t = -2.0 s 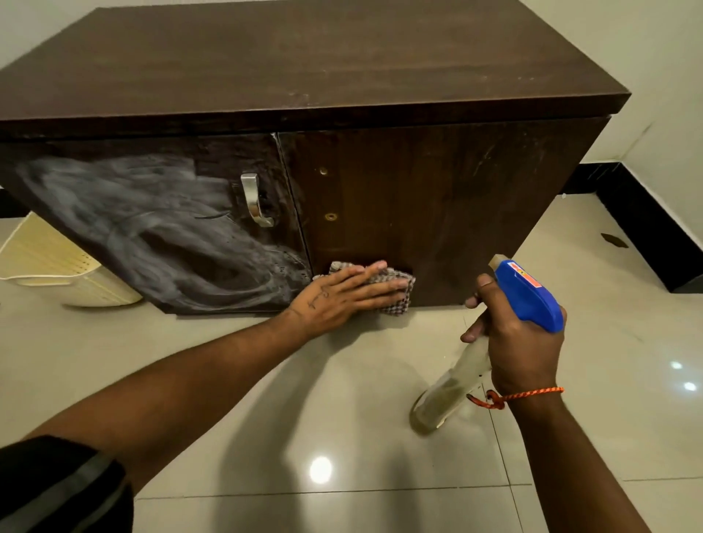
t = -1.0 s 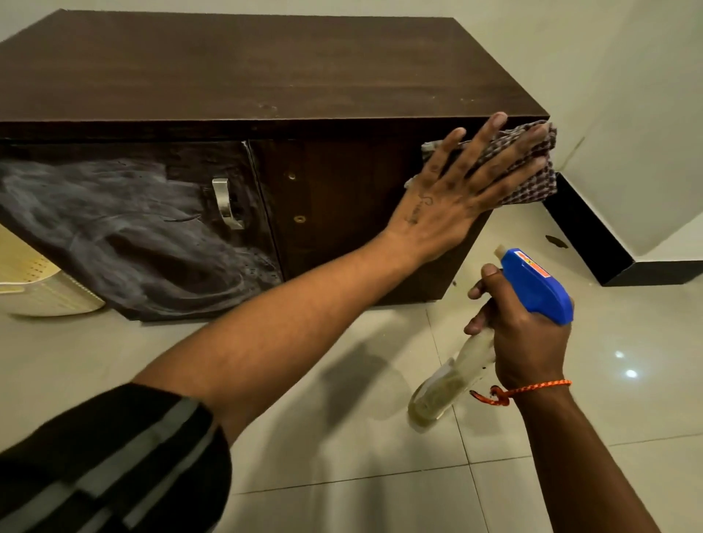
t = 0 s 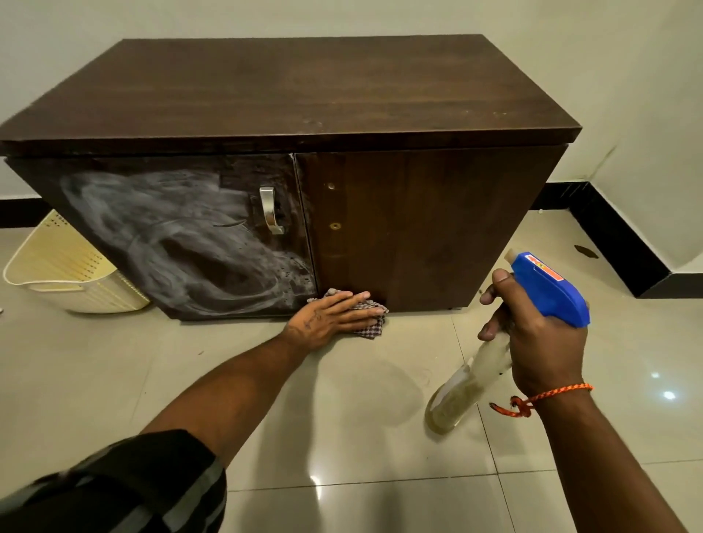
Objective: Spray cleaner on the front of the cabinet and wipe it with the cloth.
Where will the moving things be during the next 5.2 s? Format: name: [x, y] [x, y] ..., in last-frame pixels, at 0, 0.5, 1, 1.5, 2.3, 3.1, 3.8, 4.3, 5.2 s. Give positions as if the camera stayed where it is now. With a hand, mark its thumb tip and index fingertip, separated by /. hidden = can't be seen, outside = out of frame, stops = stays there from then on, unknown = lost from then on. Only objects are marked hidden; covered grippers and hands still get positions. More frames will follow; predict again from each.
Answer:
checkered cloth: [358, 313] [363, 268] [377, 165] [380, 245] [379, 254] [460, 298] [448, 235] [381, 192] outside
spray bottle with blue trigger head: [500, 347] [480, 340] [467, 340] [485, 338] [493, 344] [547, 355] [523, 351] [456, 347] [323, 331]
left hand: [333, 313]/[380, 317] [320, 273]/[381, 268] [335, 178]/[401, 152] [353, 250]/[396, 234] [371, 269]/[394, 242] [437, 297]/[489, 300] [409, 234]/[466, 231] [338, 192]/[404, 180] outside/[10, 317]
right hand: [504, 268]/[500, 277] [482, 259]/[477, 260] [464, 260]/[459, 269] [491, 255]/[485, 258] [495, 261]/[492, 263] [552, 282]/[543, 294] [526, 274]/[518, 286] [448, 275]/[446, 289] [308, 244]/[306, 261]

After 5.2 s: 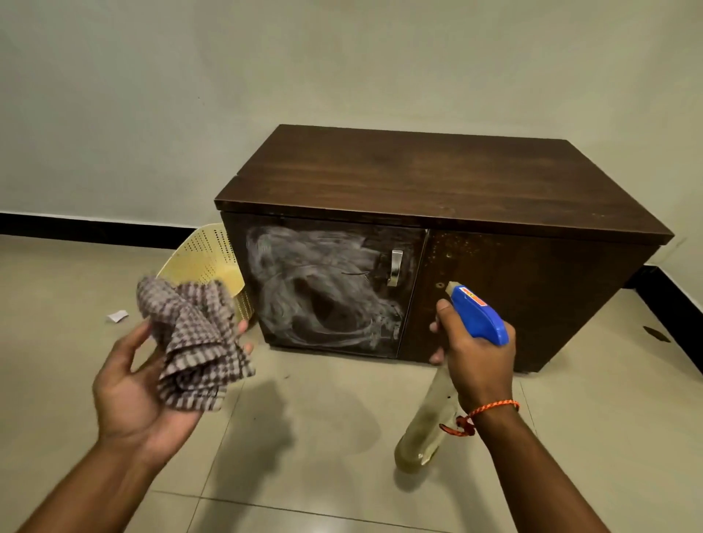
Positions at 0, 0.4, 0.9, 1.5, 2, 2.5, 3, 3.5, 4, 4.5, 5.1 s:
checkered cloth: [196, 341] [153, 391] [190, 374] [216, 383] [240, 383] [321, 256] [387, 248] [379, 358] [367, 302] [414, 243] [370, 233]
spray bottle with blue trigger head: [450, 374] [432, 357] [430, 416] [430, 446] [421, 425] [434, 394] [452, 393] [447, 379] stops
left hand: [159, 334]/[205, 326] [105, 392]/[179, 373] [161, 358]/[193, 339] [212, 367]/[235, 352] [239, 368]/[260, 354] [318, 283]/[308, 243] [379, 272]/[386, 233] [362, 365]/[394, 351] [345, 307]/[367, 282] [413, 264]/[408, 226] [368, 247]/[362, 214]
right hand: [442, 302]/[439, 315] [429, 295]/[428, 305] [424, 346]/[424, 357] [419, 378]/[421, 385] [412, 354]/[411, 366] [427, 332]/[427, 338] [446, 330]/[443, 335] [443, 323]/[440, 333] [441, 325]/[438, 335] stops

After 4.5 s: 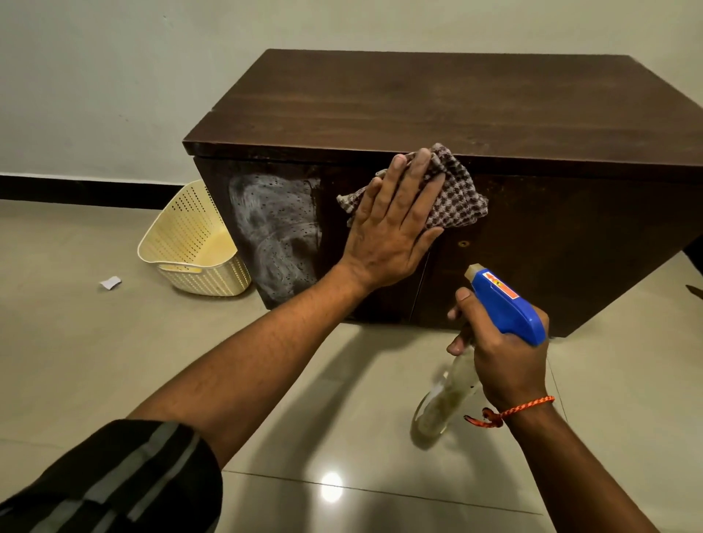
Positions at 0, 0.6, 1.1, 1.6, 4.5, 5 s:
checkered cloth: [434, 192] [379, 181] [430, 190] [491, 202] hidden [263, 304]
spray bottle with blue trigger head: [470, 356] [469, 352] [485, 360] [505, 369] hidden [460, 259]
left hand: [433, 218]/[427, 170] [377, 198]/[369, 156] unknown

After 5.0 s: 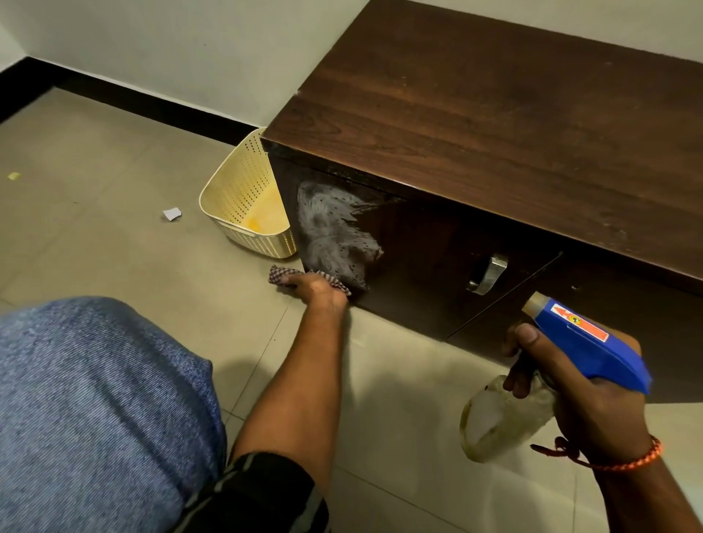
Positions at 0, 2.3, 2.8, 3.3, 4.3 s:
checkered cloth: [308, 280] hidden hidden [257, 267] [287, 271]
spray bottle with blue trigger head: [540, 379] hidden hidden [474, 381] [461, 389]

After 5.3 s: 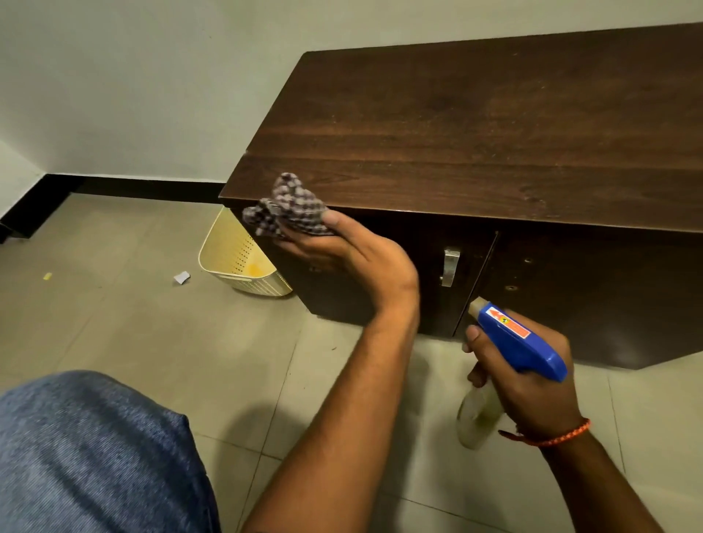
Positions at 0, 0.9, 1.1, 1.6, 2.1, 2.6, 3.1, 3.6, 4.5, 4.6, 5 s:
checkered cloth: [288, 209] [342, 227] [396, 237] [343, 283] [310, 311] [448, 334] [497, 303] [536, 262] [255, 248] [288, 258] [343, 318]
spray bottle with blue trigger head: [497, 376] [535, 362] [549, 370] [549, 378] [549, 387] [588, 416] [640, 414] [622, 409] [520, 361] [519, 360] [508, 380]
left hand: [342, 222]/[290, 238] [382, 239]/[329, 235] [432, 247]/[396, 214] unknown
right hand: [471, 334]/[475, 336] [516, 310]/[511, 317] [530, 310]/[521, 317] unknown

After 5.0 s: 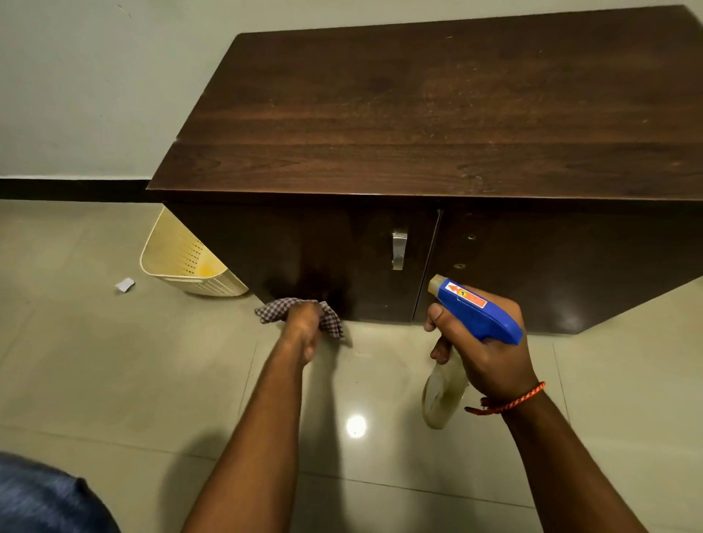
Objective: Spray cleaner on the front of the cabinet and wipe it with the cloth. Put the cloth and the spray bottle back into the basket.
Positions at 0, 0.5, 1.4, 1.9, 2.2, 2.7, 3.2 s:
checkered cloth: [301, 312] [380, 337] [246, 317] [29, 242] [104, 222] [197, 244] [196, 252]
spray bottle with blue trigger head: [459, 354] [464, 349] hidden outside outside [167, 172] [168, 184]
left hand: [328, 317]/[339, 314] [385, 330]/[388, 328] [234, 274]/[232, 317] [21, 224]/[23, 246] [94, 205]/[95, 227] [193, 241]/[189, 255] [198, 230]/[203, 250]

